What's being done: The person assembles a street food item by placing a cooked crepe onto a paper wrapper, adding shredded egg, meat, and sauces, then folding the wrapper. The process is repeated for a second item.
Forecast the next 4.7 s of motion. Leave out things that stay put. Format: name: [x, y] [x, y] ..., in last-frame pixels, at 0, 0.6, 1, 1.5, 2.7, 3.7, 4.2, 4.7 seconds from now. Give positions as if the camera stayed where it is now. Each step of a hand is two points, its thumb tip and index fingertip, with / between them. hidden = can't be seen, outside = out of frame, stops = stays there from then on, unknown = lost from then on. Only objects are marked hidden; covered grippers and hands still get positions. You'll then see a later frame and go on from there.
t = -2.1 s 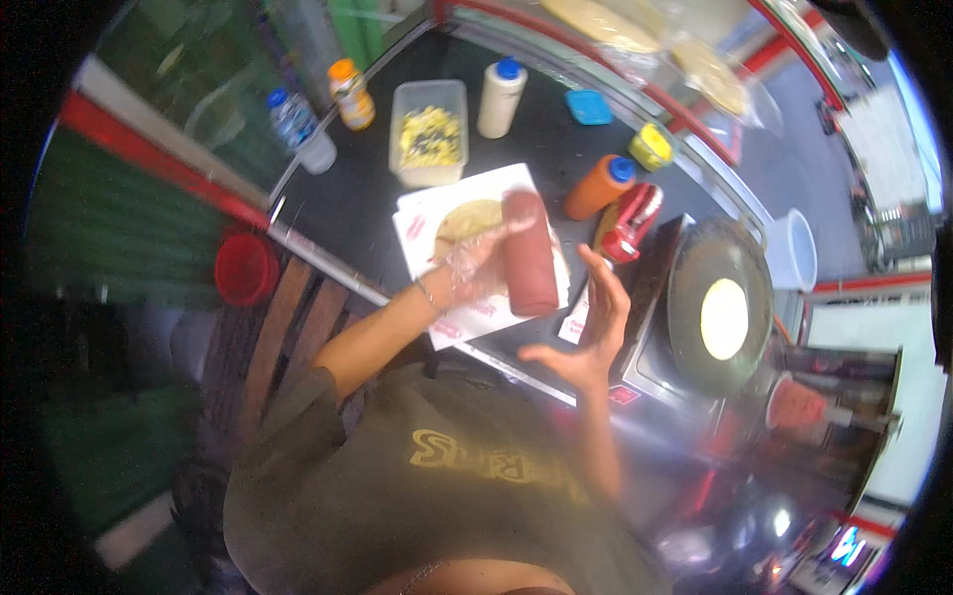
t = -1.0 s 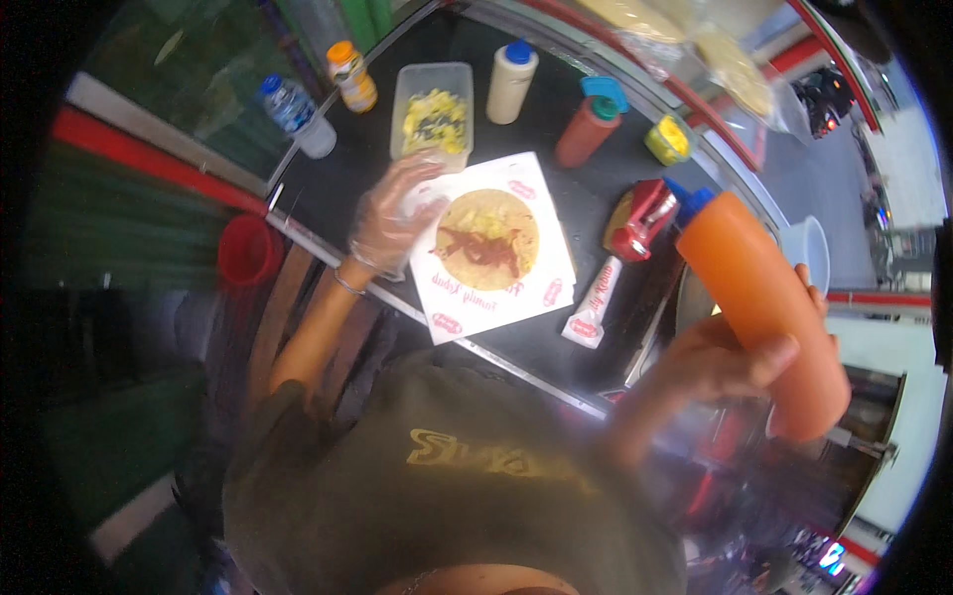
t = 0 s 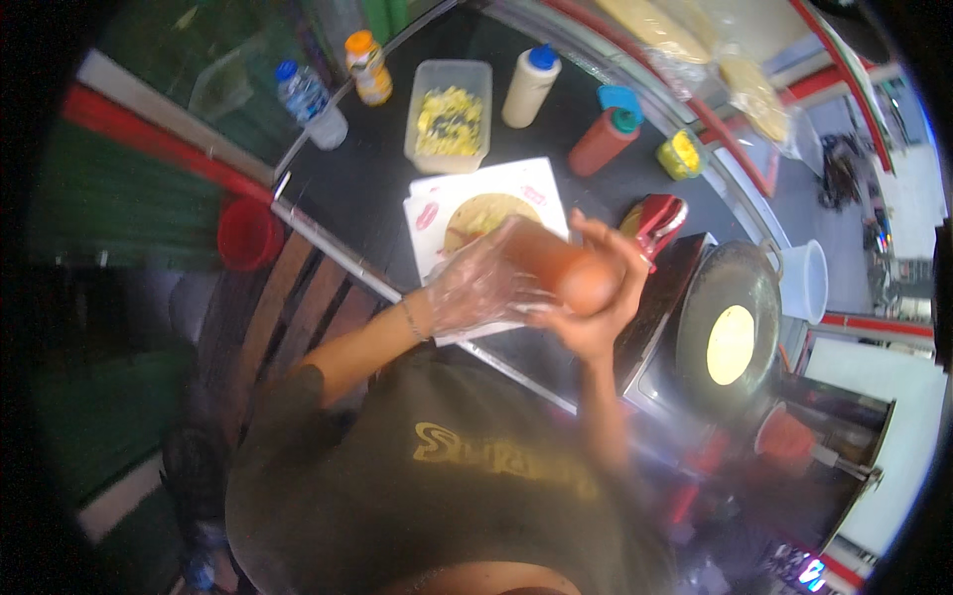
orange sauce bottle with blue cap: [558, 268] [628, 204] stops
white mayonnaise bottle with blue cap: [530, 86] [530, 86] [527, 144] [588, 261] [587, 249] [528, 273] [542, 99] [544, 103]
crepe with meat and vegetable filling: [485, 223] [485, 223] [485, 223] [485, 223] [485, 223] [485, 223] [485, 223] [494, 247]
left hand: [514, 254]/[537, 251] [578, 125]/[538, 74] [529, 175]/[516, 116] [377, 221]/[377, 203] [408, 242]/[409, 230] [540, 266]/[544, 245] [561, 114]/[516, 55] [439, 234]/[440, 230]
right hand: [522, 319]/[611, 238] [587, 342]/[642, 305] [566, 235]/[542, 219] [586, 241]/[624, 210] [590, 220]/[620, 201] [498, 358]/[526, 318] [532, 337]/[561, 308] [540, 314]/[580, 280]

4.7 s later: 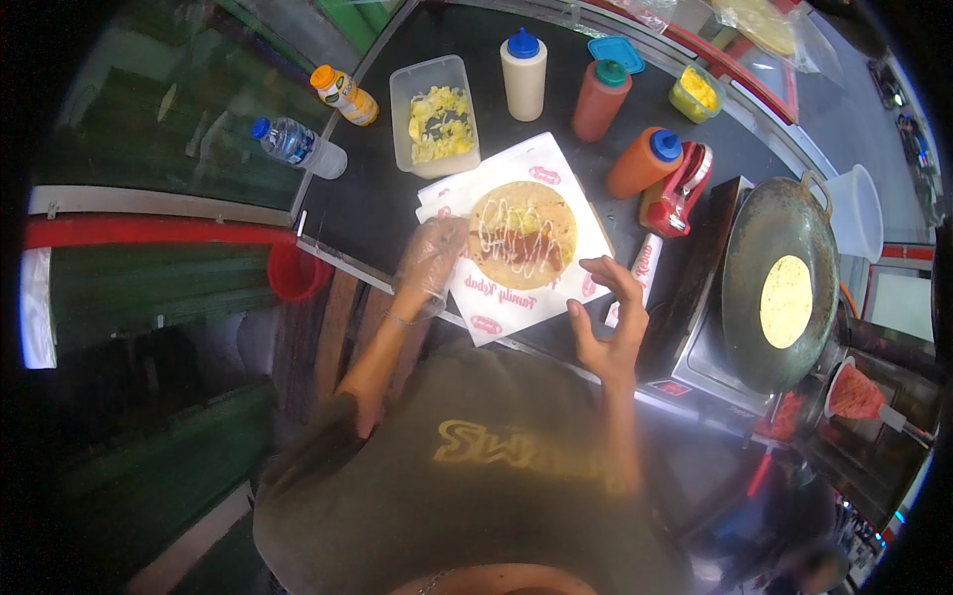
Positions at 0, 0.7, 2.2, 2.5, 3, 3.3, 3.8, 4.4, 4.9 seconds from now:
crepe with meat and vegetable filling: [521, 235] [546, 237] [542, 220] [540, 224] [527, 243] [510, 222] [527, 243] [500, 256] [497, 254]
plain round crepe: [785, 300] [785, 300] [785, 300] [785, 300] [785, 300] [785, 300] [785, 300] [785, 300] [815, 280]
metal tongs: hidden hidden hidden hidden hidden [779, 407] [775, 390] [819, 396] [813, 328]
left hand: [463, 234]/[465, 229] [495, 236]/[491, 227] [498, 219]/[486, 208] [526, 240]/[507, 225] [528, 242]/[507, 224] [508, 248]/[508, 226] [496, 247]/[508, 224] [473, 261]/[475, 242] [475, 260]/[477, 241]
right hand: [570, 301]/[604, 259] [581, 291]/[605, 254] [548, 173]/[563, 161] [546, 184]/[541, 174] [526, 241]/[515, 210] [522, 230]/[518, 201] [781, 376]/[791, 375] [802, 427]/[821, 419] [804, 384]/[815, 367]

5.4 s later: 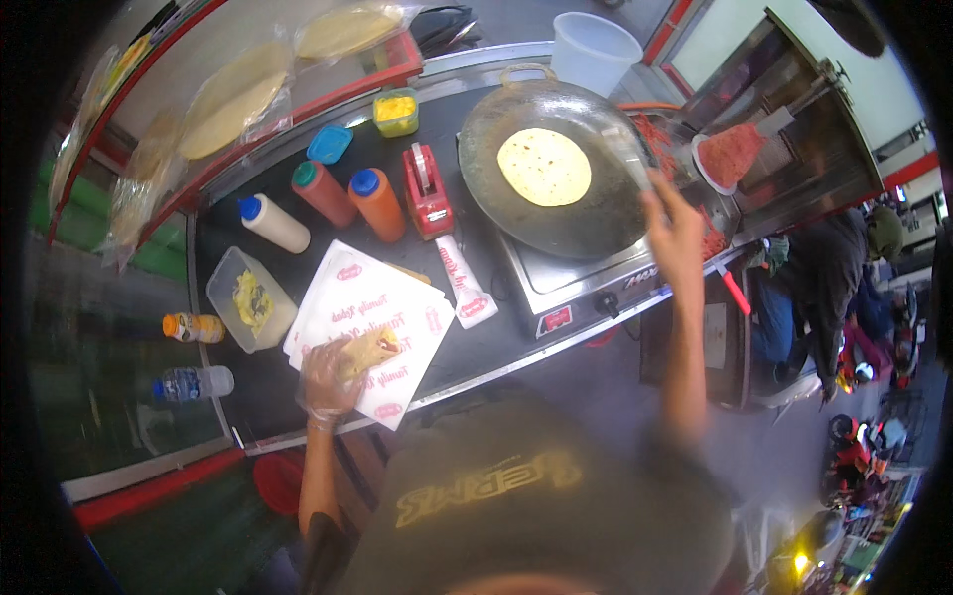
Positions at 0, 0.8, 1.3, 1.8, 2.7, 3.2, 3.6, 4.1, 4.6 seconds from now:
crepe with meat and vegetable filling: [366, 351] [397, 378] [392, 391] [392, 392] [396, 389] [403, 389] hidden hidden hidden
white printed paper wrapper: [372, 327] [371, 336] [371, 337] [370, 338] [379, 329] [376, 334] [388, 368] [382, 355] [383, 348]
left hand: [363, 370]/[348, 353] [387, 401]/[381, 380] [390, 410]/[386, 379] [384, 414]/[387, 391] [379, 414]/[381, 393] [388, 411]/[387, 392] [372, 387]/[371, 375] [381, 384]/[378, 368] [360, 355]/[360, 340]
right hand: [647, 201]/[651, 176] [421, 432]/[401, 421] [413, 421]/[400, 411] [401, 414]/[394, 406] [618, 309]/[634, 304] [415, 417]/[402, 407] [410, 378]/[396, 371] [392, 361]/[381, 343] [401, 356]/[379, 334]

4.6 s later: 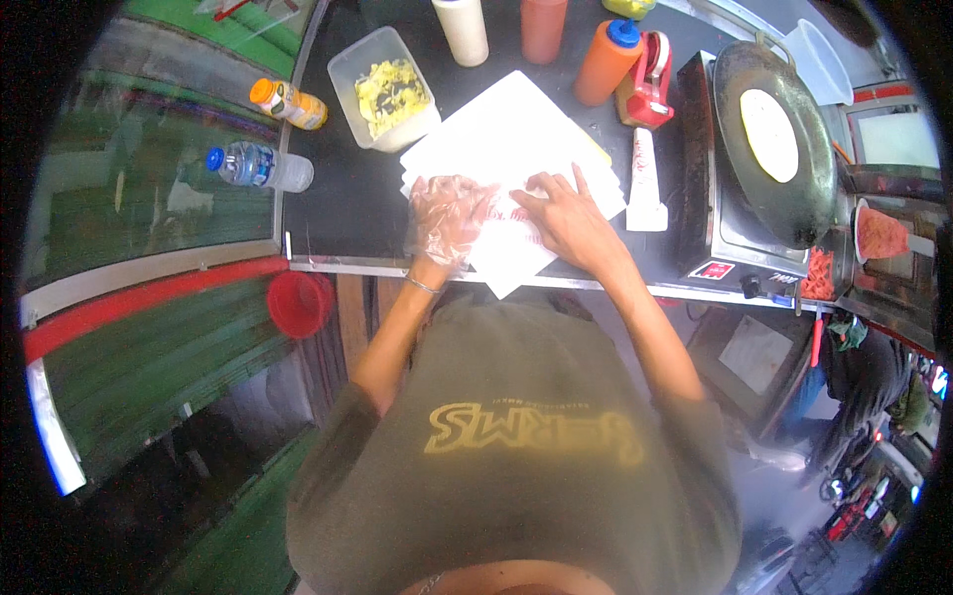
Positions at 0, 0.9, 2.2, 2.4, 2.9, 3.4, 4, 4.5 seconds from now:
white printed paper wrapper: [506, 205] [490, 156] [490, 209] [489, 186] [483, 172] [492, 198] [499, 156] [503, 154]
left hand: [485, 202]/[493, 186] [499, 133]/[477, 128] [477, 218]/[473, 199] [474, 185]/[456, 179] [475, 160]/[457, 157] [470, 210]/[463, 199] [495, 158]/[486, 155] [489, 168]/[484, 155]
right hand: [534, 223]/[521, 190] [491, 197]/[473, 171] [507, 218]/[498, 198] [509, 174]/[503, 164] [494, 202]/[471, 181] [522, 201]/[502, 178] [508, 142]/[501, 117] [501, 155]/[496, 133]

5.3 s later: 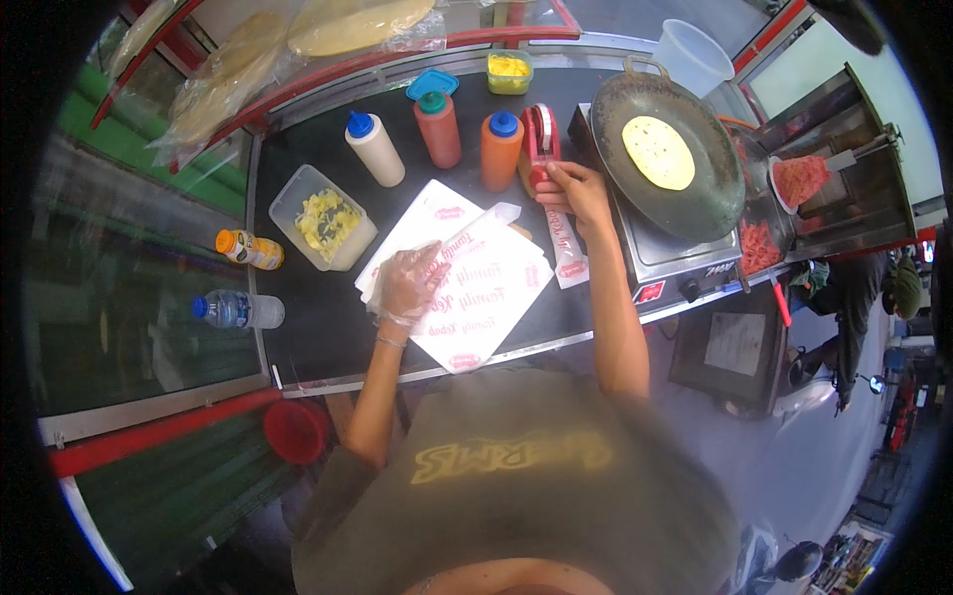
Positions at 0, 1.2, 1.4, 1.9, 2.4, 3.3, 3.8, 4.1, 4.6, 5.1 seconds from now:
white printed paper wrapper: [462, 244] [460, 249] [458, 239] [473, 235] [457, 250] [465, 269] [464, 265] [465, 265] [471, 259] [469, 258]
left hand: [443, 269]/[437, 247] [444, 273]/[443, 259] [451, 264]/[443, 242] [470, 273]/[469, 255] [470, 265]/[455, 243] [471, 307]/[466, 315] [472, 305]/[464, 312] [470, 302]/[463, 316] [472, 295]/[467, 310] [472, 294]/[466, 304]
right hand: [551, 167]/[543, 169] [467, 255]/[494, 259] [488, 241]/[507, 249] [467, 253]/[464, 239] [467, 260]/[460, 237] [579, 184]/[567, 177] [549, 174]/[540, 178] [546, 198]/[542, 197] [504, 264]/[497, 257] [479, 274]/[487, 244]

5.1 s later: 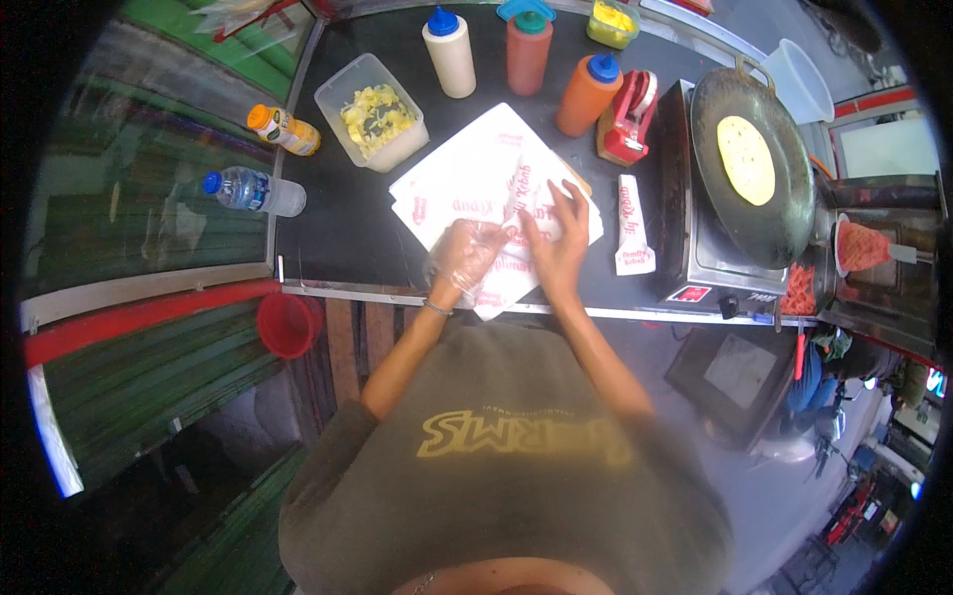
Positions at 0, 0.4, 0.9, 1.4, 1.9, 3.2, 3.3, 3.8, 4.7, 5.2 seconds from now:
white printed paper wrapper: [518, 195] [515, 191] [642, 198] [656, 224] stops
plain round crepe: [746, 159] [746, 159] [746, 159] [746, 159] [740, 162] [746, 181] [746, 181] [745, 180] [744, 175] [763, 161]
metal tongs: hidden hidden hidden [786, 261] [800, 246] [795, 226] [789, 228] [766, 203] [776, 207] [796, 210]
left hand: [511, 232]/[501, 241] [507, 228]/[498, 243] [477, 211]/[483, 217] [676, 184]/[681, 159] [721, 163]/[732, 168] [359, 215]/[353, 241] [363, 211]/[356, 237] [369, 212]/[362, 237] stops
right hand: [526, 214]/[543, 186] [510, 197]/[539, 155] [625, 218]/[636, 195] [799, 267]/[805, 265] [795, 265]/[798, 262] [780, 274]/[788, 251] [786, 277]/[797, 255] [764, 238]/[772, 214] [778, 237]/[786, 221] [796, 249]/[795, 236]

